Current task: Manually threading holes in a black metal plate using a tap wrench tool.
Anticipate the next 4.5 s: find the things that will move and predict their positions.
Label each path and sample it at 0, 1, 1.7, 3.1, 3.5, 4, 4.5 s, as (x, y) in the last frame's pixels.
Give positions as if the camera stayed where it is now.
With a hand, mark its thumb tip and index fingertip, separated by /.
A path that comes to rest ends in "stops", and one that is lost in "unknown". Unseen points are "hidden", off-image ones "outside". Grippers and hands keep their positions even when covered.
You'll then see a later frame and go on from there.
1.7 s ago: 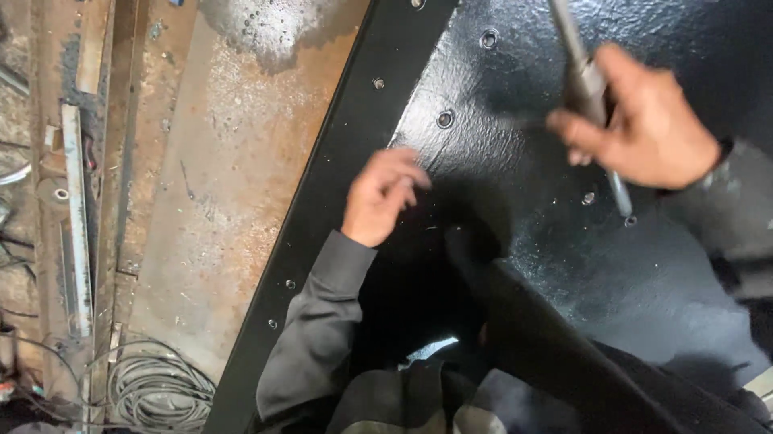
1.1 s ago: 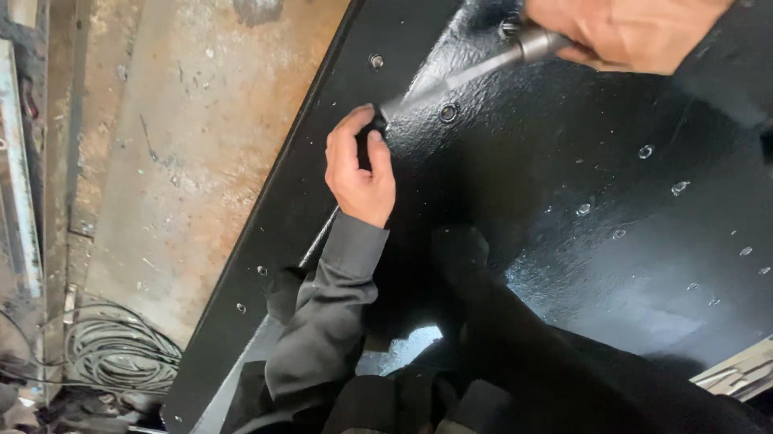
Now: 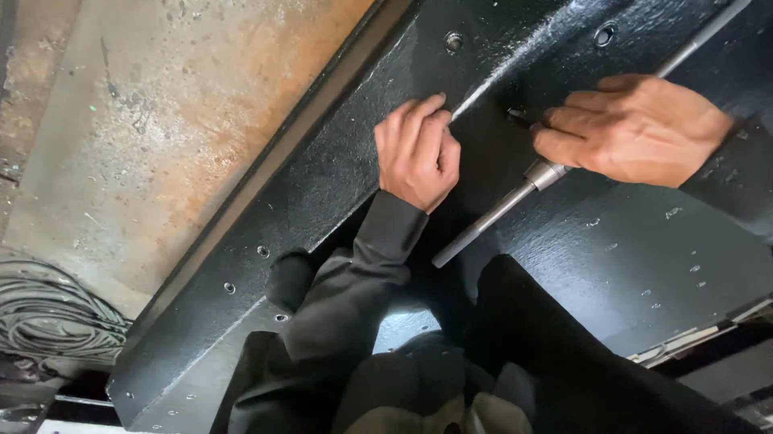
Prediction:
steel T-handle tap wrench: (558, 165) (542, 132) (564, 104) (546, 89) (596, 84) (560, 56) hidden
left hand: (441, 131)/(445, 116) outside (563, 224)/(555, 212) (744, 54)/outside (472, 198)/(520, 110) (629, 235)/(686, 166) outside
right hand: (575, 150)/(546, 129) (538, 150)/(551, 124) (573, 148)/(555, 83) (583, 278)/(575, 252) outside (764, 92)/outside (748, 106)/outside

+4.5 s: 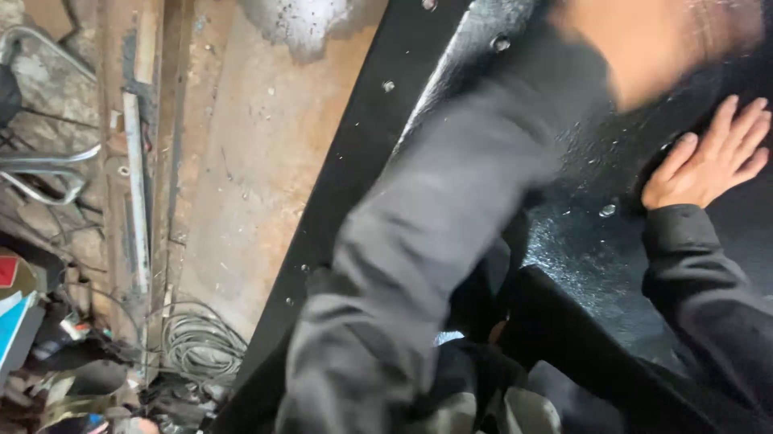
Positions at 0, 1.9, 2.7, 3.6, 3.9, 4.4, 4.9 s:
steel T-handle tap wrench: hidden hidden (467, 145) (452, 114) (452, 127) (445, 131) (452, 141)
left hand: (677, 110)/(699, 43) (676, 103)/(690, 67) outside (552, 220)/(565, 208) outside (524, 270)/(572, 228) (407, 172)/(382, 76)
right hand: (691, 137)/(735, 102) (678, 146)/(723, 110) (682, 153)/(728, 118) (690, 131)/(732, 98) (693, 140)/(732, 110) (680, 140)/(718, 112) (673, 142)/(711, 111)

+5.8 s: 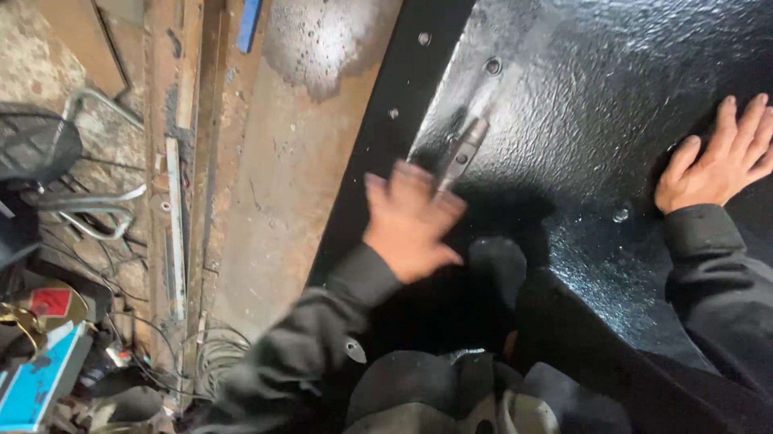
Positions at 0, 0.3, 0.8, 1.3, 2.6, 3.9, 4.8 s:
steel T-handle tap wrench: (464, 154) (472, 160) (476, 169) (416, 173) (425, 182) (421, 190) (433, 158)
left hand: (458, 255)/(461, 188) (620, 158)/(652, 80) (453, 262)/(436, 191) (419, 215)/(400, 182) (431, 187)/(435, 154) (435, 184)/(440, 165) (429, 185)/(436, 157)
right hand: (690, 148)/(726, 108) (703, 150)/(738, 113) (681, 163)/(707, 131) (431, 189)/(406, 156) (431, 191)/(411, 188) (434, 203)/(398, 191) (444, 193)/(417, 193)

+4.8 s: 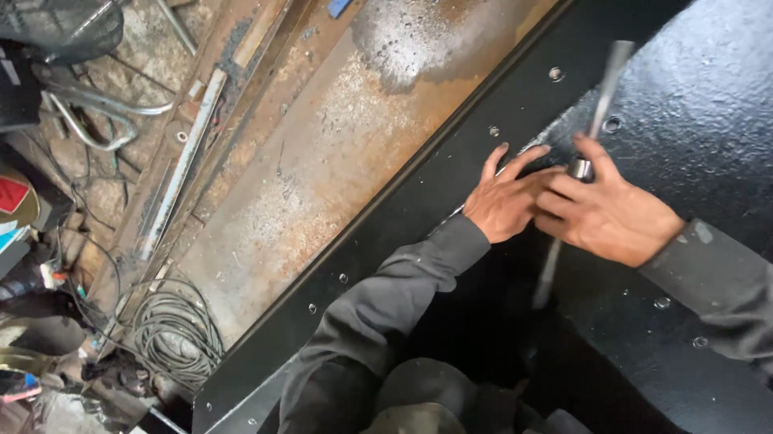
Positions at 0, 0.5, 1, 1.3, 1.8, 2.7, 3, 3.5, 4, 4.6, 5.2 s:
steel T-handle tap wrench: (577, 183) (558, 213) (551, 214) (600, 237) (713, 223) (701, 220) (703, 225) (699, 222) (698, 225) (704, 165) (675, 188)
left hand: (534, 206)/(556, 184) (541, 210)/(564, 185) (547, 212)/(569, 185) (514, 169)/(511, 137) (541, 170)/(546, 146) (575, 188)/(578, 185) (560, 163)/(556, 160) (581, 183)/(572, 185) (592, 217)/(581, 207) (482, 157)/(476, 147) (500, 167)/(497, 150)
right hand: (572, 218)/(539, 209) (578, 211)/(550, 187) (557, 227)/(544, 187) (595, 251)/(593, 223) (668, 228)/(696, 218) (661, 227)/(683, 218) (664, 229)/(684, 219) (659, 231)/(683, 221) (661, 234)/(690, 226) (696, 184)/(709, 149) (694, 172)/(684, 164)

